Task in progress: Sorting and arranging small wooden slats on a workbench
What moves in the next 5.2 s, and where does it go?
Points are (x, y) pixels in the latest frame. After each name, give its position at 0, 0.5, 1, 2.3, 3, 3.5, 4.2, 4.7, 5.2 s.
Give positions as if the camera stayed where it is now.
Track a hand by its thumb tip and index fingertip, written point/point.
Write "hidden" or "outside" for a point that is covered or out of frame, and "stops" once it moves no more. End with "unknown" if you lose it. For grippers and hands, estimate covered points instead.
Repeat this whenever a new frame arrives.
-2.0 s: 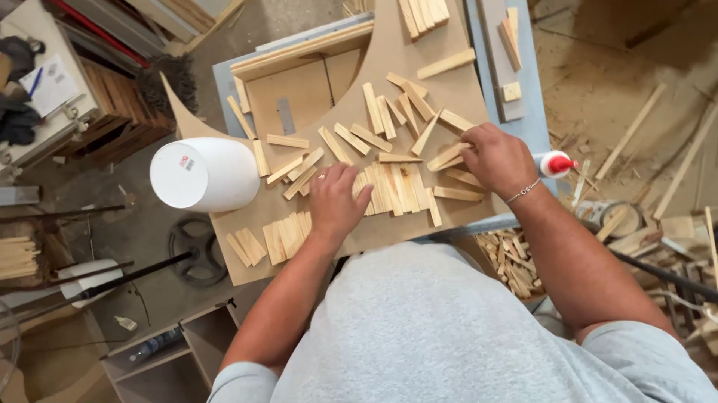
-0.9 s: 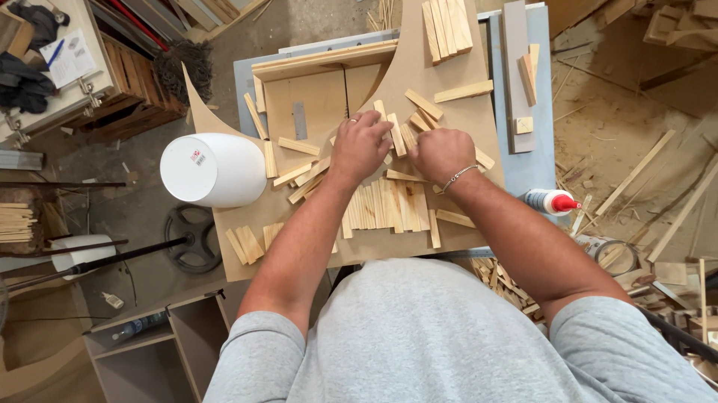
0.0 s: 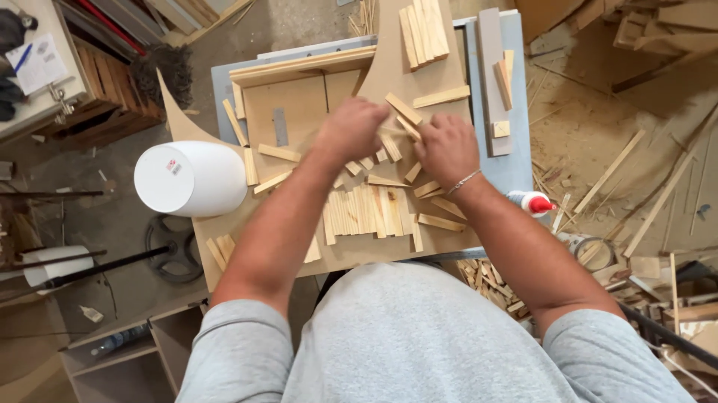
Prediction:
wooden wedge slat: (450, 157) (450, 157) (450, 157) (450, 157) (466, 127) (446, 130) (433, 139) stops
wooden wedge slat: (414, 171) (414, 171) (414, 171) (414, 171) (414, 171) (414, 171) (416, 140) (423, 147) (423, 147)
short pine slat: (403, 109) (403, 109) (403, 109) (387, 60) (399, 75) stops
short pine slat: (273, 181) (273, 181) (273, 181) (273, 181) (273, 181) (273, 181) (262, 185) (275, 176) (253, 184)
left hand: (377, 144)/(382, 127) (381, 120)/(373, 108) (345, 101)/(341, 100) (389, 64)/(388, 68) (387, 71)/(379, 70) (285, 198)/(285, 199) (261, 209)/(252, 196) (273, 190)/(269, 178) (249, 197)/(250, 198)
right hand: (417, 141)/(427, 140) (423, 120)/(427, 115) (455, 115)/(458, 111) (461, 94)/(461, 87) (473, 132)/(474, 118) (440, 142)/(460, 137) (425, 155)/(435, 158) (326, 190)/(333, 184) (285, 182)/(287, 180)

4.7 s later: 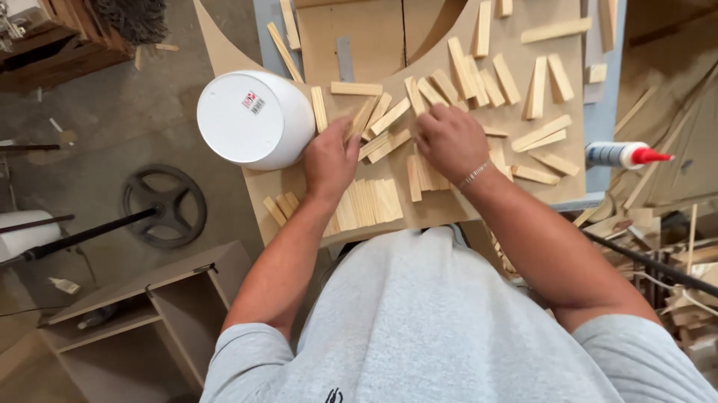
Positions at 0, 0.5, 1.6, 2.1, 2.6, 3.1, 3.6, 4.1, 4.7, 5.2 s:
short pine slat: (361, 119) (340, 127) stops
short pine slat: (389, 116) (389, 116) (389, 116) (389, 116) (389, 116) (389, 116) (389, 116) (389, 116) (377, 103) (403, 126)
wooden wedge slat: (389, 146) (389, 146) (389, 146) (389, 146) (394, 144) (399, 141) (393, 141) (401, 129) stops
short pine slat: hidden (363, 155) (363, 155) (363, 155) (351, 165) (359, 162) (360, 160) (369, 147) (375, 151) (375, 151)
wooden wedge slat: (415, 97) hidden (409, 102) (399, 105) (407, 103) stops
left hand: (357, 136)/(352, 121) (333, 144)/(329, 145) (361, 140)/(349, 140) (353, 144)/(345, 148) (356, 172)/(347, 168) (352, 175)/(347, 165) (356, 177)/(349, 168) (377, 173)/(371, 171) (368, 119)/(361, 111) (398, 139)/(396, 150)
right hand: (416, 137)/(425, 130) (376, 126)/(379, 123) (413, 113)/(419, 109) (410, 104)/(412, 103) (377, 165)/(377, 163) (415, 152)/(429, 138) (416, 136)/(420, 143) (408, 143)/(412, 143) (403, 152)/(412, 164) (403, 155)/(411, 136)

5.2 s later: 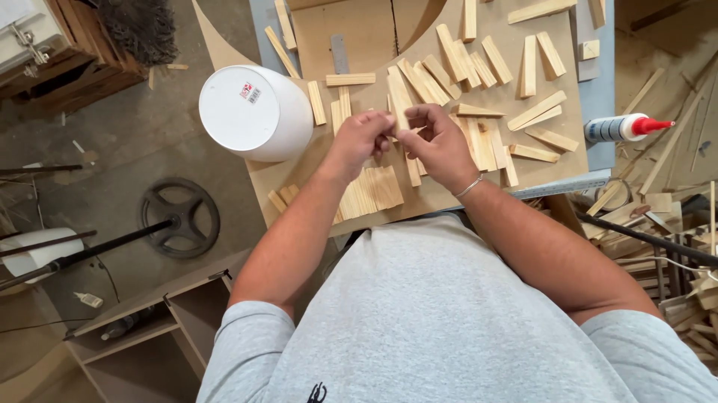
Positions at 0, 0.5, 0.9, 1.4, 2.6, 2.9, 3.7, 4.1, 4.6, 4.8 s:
short pine slat: (350, 79) (362, 77) (374, 84) (375, 72) (341, 120) stops
short pine slat: (398, 104) (402, 98) (404, 83) (395, 86) (400, 89) stops
wooden wedge slat: (395, 117) (395, 117) (395, 117) (395, 117) (377, 123) (373, 127) (382, 132) (343, 167) (319, 193) (316, 199)
short pine slat: (374, 135) (374, 135) (374, 135) (374, 135) (352, 128) stops
small bunch of wooden slats: (282, 198) (282, 198) (282, 198) (282, 198) (282, 198) (282, 198) (282, 198) (293, 204) (268, 179) (271, 188)
left hand: (395, 119)/(394, 129) (340, 86)/(348, 82) (368, 86)/(360, 80) (375, 89)/(371, 74) (356, 156)/(350, 151) (352, 171)/(351, 162) (314, 158)/(320, 157) (311, 207)/(288, 186) (290, 195)/(278, 174) (283, 208)/(282, 196)
right hand: (400, 133)/(408, 116) (407, 118)/(409, 106) (409, 105)/(415, 97) (405, 112)/(411, 97) (388, 137)/(386, 130) (383, 142)/(382, 134) (394, 151)/(395, 137) (356, 183)/(355, 168) (325, 207)/(326, 200) (321, 207)/(323, 201)

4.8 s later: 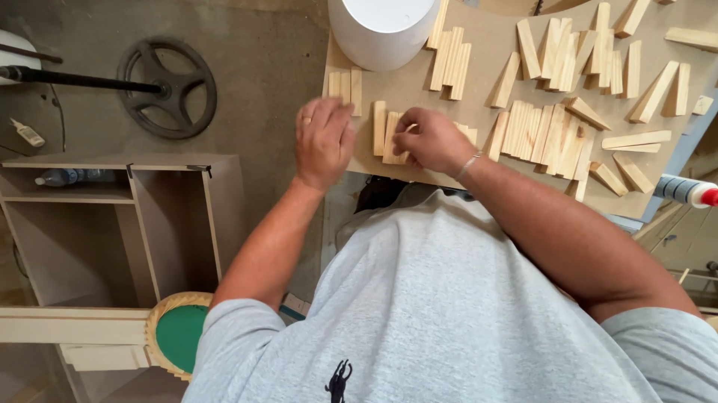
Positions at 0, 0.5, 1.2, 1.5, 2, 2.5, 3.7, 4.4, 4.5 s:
wooden wedge slat: (379, 128) (379, 128) (379, 128) (379, 128) (379, 128) (362, 126) stops
row of wooden slats: (399, 148) (399, 148) (399, 148) (399, 148) (428, 131) (403, 128) (463, 144) stops
left hand: (351, 124)/(353, 110) (376, 168)/(379, 146) (372, 162)/(367, 153) (374, 163)/(371, 162) (441, 181)/(449, 155) (418, 164)/(421, 148) (421, 167)/(423, 150) (408, 119)/(405, 110) (428, 111)/(429, 90)
right hand: (397, 140)/(397, 135) (465, 134)/(467, 137) (475, 190)/(476, 191) (479, 186)/(478, 186) (464, 148)/(466, 160) (440, 156)/(448, 142) (446, 142)/(443, 141) (462, 103)/(468, 89) (440, 98)/(461, 91)

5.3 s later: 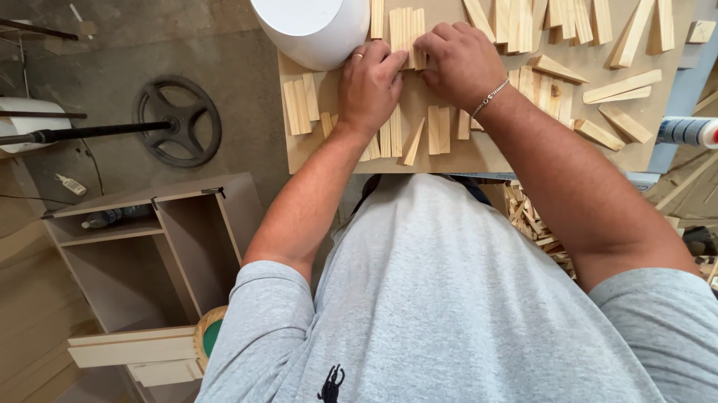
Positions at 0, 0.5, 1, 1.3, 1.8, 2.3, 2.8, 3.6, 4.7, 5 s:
short pine slat: (418, 38) (420, 35) (428, 21) (429, 23) (435, 50) (436, 56) (441, 46) (445, 52) stops
short pine slat: (377, 19) (377, 19) (376, 15) (374, 20) (409, 77) (425, 67) (431, 52) (427, 69) (395, 127) (401, 125)
left hand: (392, 71)/(401, 60) (395, 74)/(398, 42) (387, 38)/(373, 45) (377, 40)/(366, 48) (409, 102)/(395, 108) (428, 103)/(413, 94) (421, 86)/(429, 78) (366, 141)/(362, 137) (332, 154)/(327, 149) (347, 159)/(341, 152)
right hand: (431, 68)/(423, 48) (426, 71)/(421, 49) (420, 70)/(431, 42) (428, 63)/(437, 50) (441, 79)/(448, 80) (451, 91)/(449, 73) (439, 82)/(438, 79) (419, 129)/(420, 129) (402, 149)/(411, 143) (404, 150)/(415, 148)

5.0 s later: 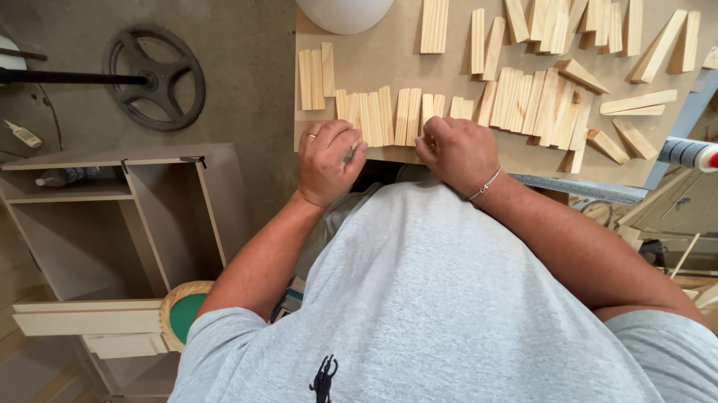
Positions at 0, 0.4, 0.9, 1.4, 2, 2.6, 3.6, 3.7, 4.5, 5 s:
row of wooden slats: (372, 116) (372, 116) (372, 116) (372, 116) (384, 115) (389, 110) stops
left hand: (366, 142)/(359, 135) (371, 145)/(366, 137) (356, 148)/(350, 141) (360, 150)/(352, 140) (353, 146)/(351, 124) (347, 146)/(348, 126) (364, 151)/(353, 131) (367, 149)/(354, 128) (370, 141)/(349, 120) (358, 148)/(347, 131)
right hand: (423, 140)/(435, 139) (418, 143)/(431, 143) (428, 152)/(425, 130) (423, 148)/(428, 121) (433, 148)/(430, 125) (423, 148)/(428, 125) (463, 218)/(470, 211) (464, 232)/(470, 230) (438, 255)/(442, 251) (461, 181)/(469, 173)

